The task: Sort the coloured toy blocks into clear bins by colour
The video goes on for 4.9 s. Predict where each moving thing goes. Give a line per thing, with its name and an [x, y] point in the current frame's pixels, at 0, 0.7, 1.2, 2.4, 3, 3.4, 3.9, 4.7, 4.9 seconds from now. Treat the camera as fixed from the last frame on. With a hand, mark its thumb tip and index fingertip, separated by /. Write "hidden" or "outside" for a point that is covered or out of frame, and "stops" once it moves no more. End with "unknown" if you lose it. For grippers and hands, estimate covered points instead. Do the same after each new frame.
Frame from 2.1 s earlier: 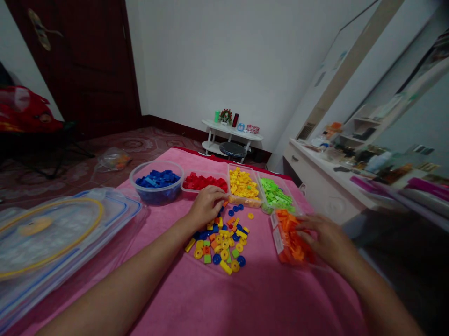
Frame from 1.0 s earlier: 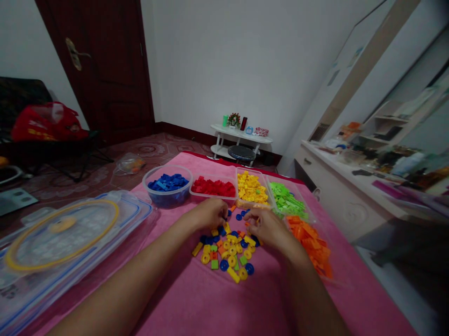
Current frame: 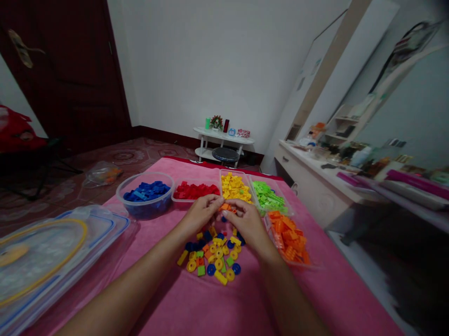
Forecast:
bunch of orange blocks: [228, 207] [279, 222] hidden hidden hidden hidden hidden hidden hidden
bunch of yellow blocks: hidden hidden hidden hidden [217, 234] [219, 233] [219, 216] hidden hidden
left hand: [225, 200]/[226, 207] [224, 224]/[225, 222] [218, 224]/[224, 220] [200, 182]/[203, 183] [200, 210]/[205, 209] [200, 227]/[202, 226] [221, 202]/[227, 210] [245, 192]/[246, 188] [245, 193]/[245, 189]
right hand: [226, 212]/[223, 204] [270, 223]/[265, 216] [228, 223]/[228, 212] [235, 204]/[231, 204] [216, 240]/[209, 231] [219, 235]/[215, 231] [223, 217]/[220, 214] [304, 184]/[301, 183] [318, 182]/[315, 181]

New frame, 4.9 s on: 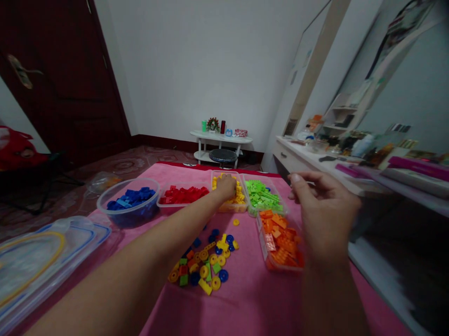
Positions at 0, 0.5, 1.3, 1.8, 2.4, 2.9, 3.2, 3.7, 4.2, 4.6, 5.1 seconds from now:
long yellow block: hidden hidden hidden hidden hidden hidden hidden [112, 250] [112, 250] [119, 252] [126, 254]
left hand: [235, 192]/[236, 188] [258, 179]/[258, 171] [218, 240]/[224, 228] [213, 231]/[218, 229] [209, 226]/[213, 221] [197, 218]/[206, 212] [161, 244]/[169, 238] [198, 206]/[208, 219] unknown
right hand: [296, 175]/[293, 174] [267, 183]/[263, 183] [238, 240]/[233, 234] [243, 248]/[238, 242] [233, 191]/[235, 184] [237, 235]/[232, 233] [235, 253]/[230, 245] [202, 218]/[204, 211] [208, 212]/[205, 212] [204, 222]/[201, 222] [206, 221]/[202, 222]

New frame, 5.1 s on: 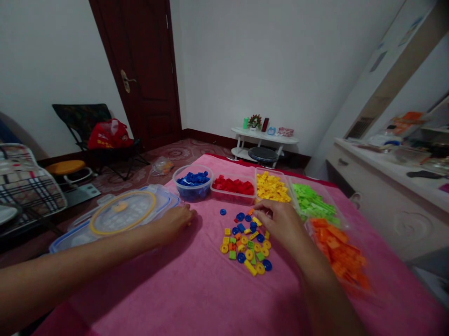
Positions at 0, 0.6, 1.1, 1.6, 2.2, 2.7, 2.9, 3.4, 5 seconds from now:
long yellow block: [192, 220] [195, 223] [205, 208] [224, 207] [247, 207] [252, 213] [265, 203] hidden hidden
left hand: [186, 220]/[191, 220] [193, 222]/[194, 224] [202, 209]/[202, 213] [187, 223]/[188, 227] [247, 212]/[246, 219] [250, 209]/[245, 223] [236, 199]/[235, 207] [231, 219]/[233, 217] [241, 189]/[244, 191]
right hand: [259, 212]/[253, 212] [262, 211]/[256, 212] [260, 214]/[254, 213] [256, 225]/[252, 217] [261, 229]/[260, 222] [252, 216]/[248, 212] [265, 205]/[266, 202] [244, 225]/[242, 219] [255, 201]/[255, 198]

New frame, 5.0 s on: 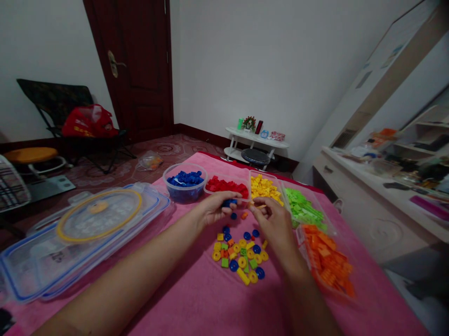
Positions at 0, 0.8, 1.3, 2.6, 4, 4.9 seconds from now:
left hand: [238, 193]/[240, 195] [230, 214]/[241, 216] unknown
right hand: [252, 207]/[251, 203] [231, 239]/[225, 233] [260, 227]/[252, 225] [252, 208]/[250, 207] [259, 230]/[255, 228] [257, 241]/[251, 238]

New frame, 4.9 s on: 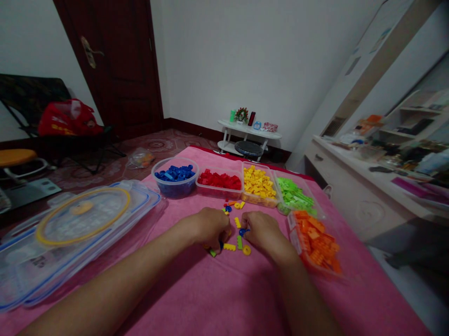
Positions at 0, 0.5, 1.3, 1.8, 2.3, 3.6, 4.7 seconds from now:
left hand: [216, 251]/[221, 246] [219, 249]/[226, 252] [229, 185]/[231, 189] [211, 176]/[215, 176] [213, 227]/[221, 221] [222, 188]/[228, 188] [216, 202]/[222, 203]
right hand: [250, 230]/[245, 227] [249, 231]/[244, 230] [243, 201]/[242, 198] [238, 216]/[224, 203] [237, 217]/[230, 211] [229, 210]/[224, 200] [231, 204]/[229, 204]

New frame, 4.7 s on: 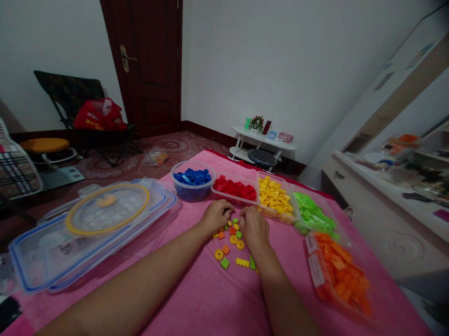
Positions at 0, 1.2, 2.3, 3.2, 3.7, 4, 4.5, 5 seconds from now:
bunch of yellow blocks: hidden hidden hidden hidden hidden hidden [241, 236] [243, 225]
left hand: [229, 211]/[236, 212] [229, 211]/[235, 212] [219, 236]/[227, 236] [231, 240]/[232, 235] [226, 220]/[226, 226] [237, 245]/[241, 244] [239, 242]/[237, 241] [242, 225]/[241, 223]
right hand: [246, 215]/[243, 215] [250, 223]/[246, 219] [264, 238]/[258, 232] [263, 232]/[257, 227] [257, 233]/[251, 222] [254, 237]/[247, 231] [248, 239]/[247, 235] [246, 230]/[245, 223]

